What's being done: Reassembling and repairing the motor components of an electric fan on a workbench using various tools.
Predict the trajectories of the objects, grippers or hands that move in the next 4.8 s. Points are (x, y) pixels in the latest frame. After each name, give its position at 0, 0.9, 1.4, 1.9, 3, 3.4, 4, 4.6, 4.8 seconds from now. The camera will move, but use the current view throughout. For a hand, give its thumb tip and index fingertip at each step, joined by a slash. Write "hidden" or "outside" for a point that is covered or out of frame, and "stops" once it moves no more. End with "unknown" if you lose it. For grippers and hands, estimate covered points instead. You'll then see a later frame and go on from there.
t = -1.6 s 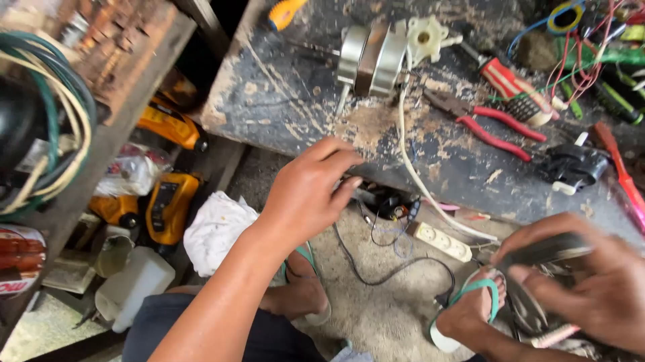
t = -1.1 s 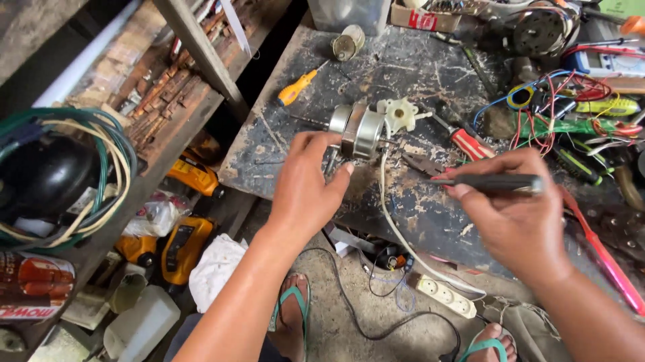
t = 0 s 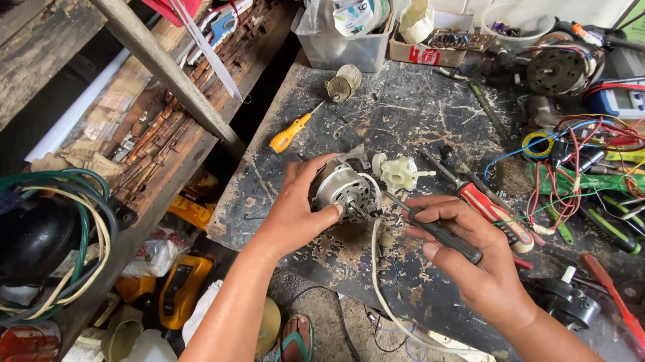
black-handled screwdriver: (433, 228) (416, 227) (423, 225) (415, 242) (385, 247) (381, 240) (372, 244) (385, 246) (384, 246)
metal motor housing with rotor and shaft: (324, 179) (328, 170) (334, 172) (336, 174) (307, 182) (332, 171) (338, 172) stops
round vented metal motor end cover: (348, 195) (353, 187) (350, 194) (351, 201) (325, 194) (348, 193) (357, 193) stops
copper-wound stator with white cord: (333, 184) (335, 175) (341, 180) (344, 185) (305, 190) (334, 182) (344, 182) stops
left hand: (335, 208)/(338, 155) (349, 191)/(337, 149) (344, 217)/(342, 145) (360, 221)/(346, 168) (331, 223)/(304, 169) (348, 226)/(322, 172) (354, 223)/(327, 188) (357, 227)/(331, 189) (356, 228)/(330, 189)
right hand: (427, 242)/(419, 224) (409, 242)/(399, 224) (418, 238)/(406, 223) (405, 251)/(394, 237) (381, 266)/(369, 249) (378, 258)/(370, 246) (370, 259)/(361, 247) (383, 263)/(374, 250) (382, 260)/(372, 249)

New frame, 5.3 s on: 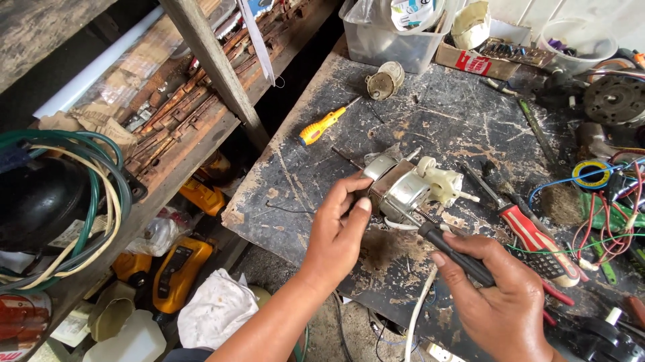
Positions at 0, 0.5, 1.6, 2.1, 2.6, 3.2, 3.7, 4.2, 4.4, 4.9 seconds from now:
black-handled screwdriver: (439, 239) (442, 226) (423, 232) (424, 232) (423, 235) (419, 242) (419, 244) (425, 258) (423, 264) (438, 256)
metal motor housing with rotor and shaft: (380, 168) (379, 168) (380, 168) (379, 168) (380, 170) (376, 173) (381, 171) (387, 175) stops
round vented metal motor end cover: (405, 193) (406, 193) (403, 195) (402, 194) (401, 197) (400, 199) (402, 198) (414, 199) (415, 203) (415, 205)
copper-wound stator with white cord: (392, 180) (393, 179) (390, 181) (389, 181) (389, 183) (387, 186) (390, 184) (400, 187) stops
left hand: (369, 201)/(374, 187) (365, 188)/(372, 184) (363, 188)/(369, 183) (360, 187)/(363, 185) (362, 190)/(362, 188) (337, 204)/(335, 202) (373, 194)/(370, 186) (376, 196)/(377, 196) (379, 200)/(380, 200) (380, 202)/(381, 205)
right hand: (440, 259)/(448, 242) (463, 226)/(457, 234) (439, 264)/(437, 242) (442, 266)/(434, 246) (432, 259)/(432, 241) (424, 258)/(419, 242) (428, 259)/(422, 244) (421, 268)/(393, 205) (419, 266)/(391, 219) (435, 262)/(407, 230)

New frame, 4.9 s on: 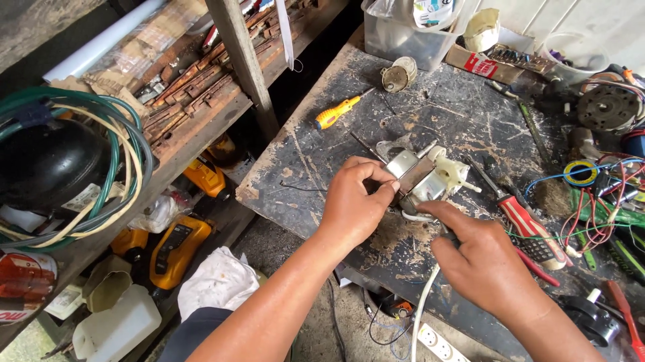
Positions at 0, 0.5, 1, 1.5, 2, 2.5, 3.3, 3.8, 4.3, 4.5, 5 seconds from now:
black-handled screwdriver: (448, 233) (459, 229) (470, 224) (485, 215) (498, 208) (509, 202) (522, 232) (522, 232) (522, 232) (522, 232) hidden
round vented metal motor end cover: (426, 189) (425, 190) (429, 189) (429, 189) (429, 189) (429, 189) (430, 187) (427, 195) (429, 198) (438, 204) (499, 211)
left hand: (395, 184)/(395, 187) (395, 184)/(393, 188) (350, 205)/(350, 191) (343, 206)/(366, 191) (405, 248)/(416, 234) (386, 239)/(407, 236) (413, 192)/(414, 161) (398, 203)/(418, 159) (394, 203)/(411, 151) stops
right hand: (442, 240)/(417, 211) (406, 214)/(425, 214) (448, 214)/(449, 208) (430, 246)/(419, 236) (463, 258)/(456, 247) (494, 226)/(495, 198) (381, 282)/(380, 280) (425, 222)/(455, 181) (416, 226)/(445, 175) (425, 229)/(453, 179) (515, 247)/(522, 186)

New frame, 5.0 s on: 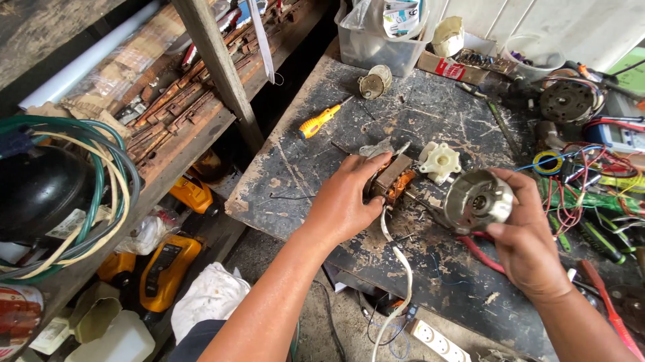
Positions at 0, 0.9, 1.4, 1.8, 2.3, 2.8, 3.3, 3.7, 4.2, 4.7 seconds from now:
metal motor housing with rotor and shaft: (375, 164) (374, 160) (338, 139) (340, 135) (343, 138) (339, 134) (337, 134) (347, 134) (352, 137) (351, 140)
round vented metal motor end cover: (477, 201) (494, 196) (456, 204) (427, 190) (416, 192) (412, 186) (421, 193) stops
copper-wound stator with white cord: (395, 178) (392, 174) (357, 146) (357, 146) (358, 147) (355, 148) (354, 154) (382, 161) (597, 104) (499, 109)
left hand: (383, 201)/(389, 151) (395, 196)/(393, 147) (353, 164)/(351, 117) (355, 167)/(345, 118) (355, 168)/(343, 120) (335, 135)/(329, 130) (337, 136)/(335, 131) (335, 131)/(333, 129) (339, 133)/(335, 129) (339, 135)/(333, 131)
right hand: (493, 233)/(494, 176) (538, 205)/(508, 164) (491, 207)/(467, 175) (451, 195)/(450, 172) (444, 192)/(449, 177) (415, 189)/(416, 162) (357, 176)/(362, 130) (366, 194)/(394, 140) (558, 172)/(567, 87) unknown

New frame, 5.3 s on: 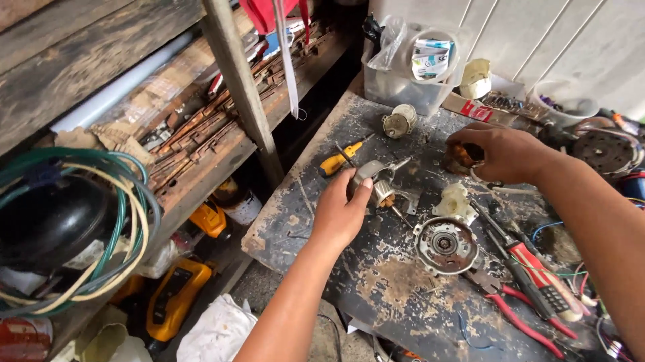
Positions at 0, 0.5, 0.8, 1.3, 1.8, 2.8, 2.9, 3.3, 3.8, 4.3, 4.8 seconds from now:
metal motor housing with rotor and shaft: (372, 181) (376, 182) (374, 187) (357, 190) (360, 190) (384, 206) (386, 210) (392, 215) (396, 213) (424, 216) (425, 229)
round vented metal motor end cover: (445, 244) (445, 244) (440, 246) (431, 230) (413, 167) (418, 164) stops
left hand: (369, 179)/(355, 169) (370, 183)/(358, 171) (359, 186)/(352, 178) (343, 186)/(340, 183) (349, 188)/(342, 185) (381, 209)/(372, 203) (384, 214)/(373, 206) (398, 226)/(385, 205) (404, 227)/(389, 205) (427, 235)/(373, 203) (441, 262)/(411, 215)
right hand: (480, 171)/(450, 139) (527, 124)/(498, 96) (450, 246)/(452, 214) (454, 216)/(446, 202) (433, 160)/(431, 146) (461, 233)/(464, 212) (440, 240)/(443, 221) (406, 246)/(415, 217) (407, 240)/(414, 213) (428, 245)/(442, 211) (437, 263)/(445, 227)

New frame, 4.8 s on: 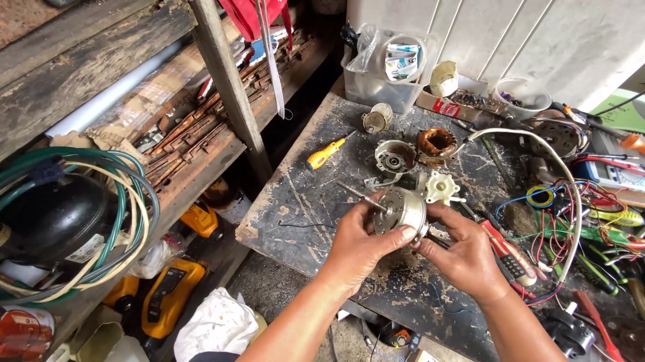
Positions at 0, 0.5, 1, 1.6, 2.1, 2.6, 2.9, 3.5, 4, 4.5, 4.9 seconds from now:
metal motor housing with rotor and shaft: (401, 212) (395, 216) (404, 226) (400, 227) (400, 221) (393, 219) (388, 211) (380, 215) (377, 212) (366, 219) (369, 221)
left hand: (414, 236)/(389, 201) (408, 232)/(394, 204) (419, 251)/(410, 215) (412, 248)/(397, 214) (413, 236)/(403, 212) (401, 238)/(385, 210) (396, 226)/(380, 197) (382, 229)/(339, 183) (379, 239)/(360, 184) (367, 250)/(353, 195) (369, 251)/(359, 195)
right hand: (413, 242)/(419, 210) (407, 246)/(415, 216) (417, 255)/(425, 219) (409, 256)/(415, 232) (411, 253)/(423, 231) (406, 244)/(409, 234) (393, 242)/(405, 211) (396, 233)/(396, 218) (393, 232)/(394, 204) (391, 240)/(388, 211) (391, 240)/(392, 214)

